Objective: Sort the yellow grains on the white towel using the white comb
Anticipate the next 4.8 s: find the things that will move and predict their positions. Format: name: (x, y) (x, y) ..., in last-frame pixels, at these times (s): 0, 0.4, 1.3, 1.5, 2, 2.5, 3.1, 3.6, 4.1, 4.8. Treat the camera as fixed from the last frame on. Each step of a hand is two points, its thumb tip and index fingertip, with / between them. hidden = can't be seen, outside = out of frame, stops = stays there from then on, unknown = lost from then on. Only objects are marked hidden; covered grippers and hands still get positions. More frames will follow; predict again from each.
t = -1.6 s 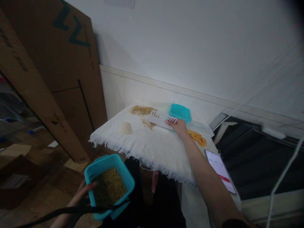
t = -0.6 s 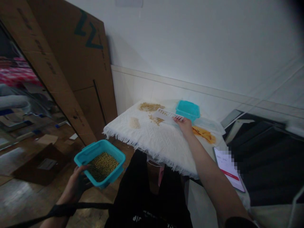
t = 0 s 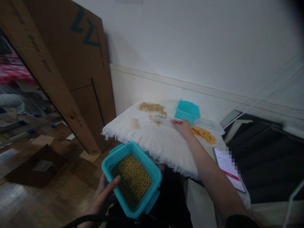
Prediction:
teal container of beans: (132, 179) (141, 174) (148, 170) (149, 169) (143, 167) (145, 167) (144, 168) (145, 175) (146, 177) (136, 170)
white slotted comb: (167, 120) (164, 118) (166, 119) (163, 118) (165, 117) (166, 119) (165, 119) (165, 119) (161, 121) (160, 121)
left hand: (121, 175)/(112, 164) (131, 172)/(121, 164) (137, 170)/(127, 163) (138, 170)/(129, 162) (134, 167)/(124, 164) (136, 167)/(126, 163) (135, 168)/(124, 162) (135, 175)/(126, 166) (136, 177)/(125, 167) (125, 168)/(118, 163)

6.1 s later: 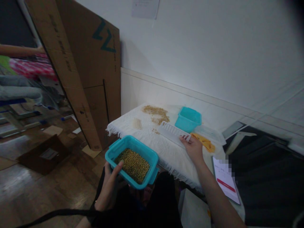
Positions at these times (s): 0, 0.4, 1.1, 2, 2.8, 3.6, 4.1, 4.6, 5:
teal container of beans: (132, 161) (132, 162) (132, 162) (136, 177) (133, 166) (131, 164) stops
white slotted comb: (173, 134) (170, 134) (167, 128) (162, 129) (171, 139) (169, 144) (154, 153) (159, 135) (154, 148)
left hand: (124, 160)/(118, 156) (124, 159)/(118, 156) (123, 159)/(118, 156) (125, 173)/(119, 168) (127, 163)/(121, 160) unknown
right hand: (180, 137)/(180, 139) (175, 136)/(175, 138) (173, 131)/(173, 134) (168, 132)/(170, 138) (176, 144)/(175, 147) (175, 149)/(175, 154) (164, 158)/(162, 157) (165, 138)/(164, 139) (162, 154)/(158, 153)

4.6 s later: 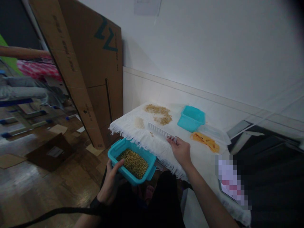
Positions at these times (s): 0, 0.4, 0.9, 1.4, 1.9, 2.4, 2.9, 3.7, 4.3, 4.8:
white slotted comb: (161, 134) (157, 147) (178, 122) (177, 123) (175, 125) (174, 126) stops
right hand: (168, 137)/(167, 138) (164, 153)/(160, 152) (183, 124)/(183, 126) (182, 127)/(182, 130) (181, 129)/(181, 129) stops

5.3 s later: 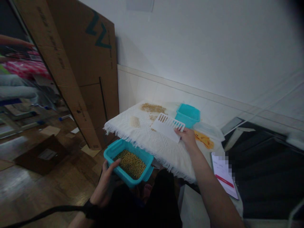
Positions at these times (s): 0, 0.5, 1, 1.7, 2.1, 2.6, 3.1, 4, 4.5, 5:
white slotted comb: (168, 127) (166, 128) (165, 128) (162, 129) (158, 137) (152, 149) (152, 142) (162, 121) stops
right hand: (173, 129)/(174, 129) (171, 130)/(172, 130) (170, 131)/(171, 131) (168, 132)/(169, 131) (165, 142)/(162, 140) (165, 156)/(155, 150) (163, 145)/(159, 144) (168, 124)/(168, 128) stops

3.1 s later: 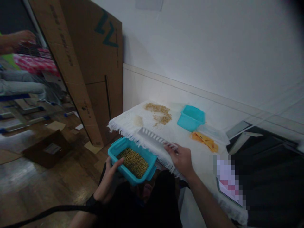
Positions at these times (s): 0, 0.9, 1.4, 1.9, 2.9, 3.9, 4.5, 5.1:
white slotted comb: (156, 142) (166, 122) (166, 121) (166, 123) (164, 123) (215, 121) (232, 136) (164, 125)
right hand: (167, 145)/(163, 144) (172, 124)/(172, 129) (172, 125)/(172, 129) (171, 125)/(172, 129) (170, 125)/(169, 128) (220, 131)/(220, 131) (234, 144)/(235, 144) (171, 127)/(171, 133)

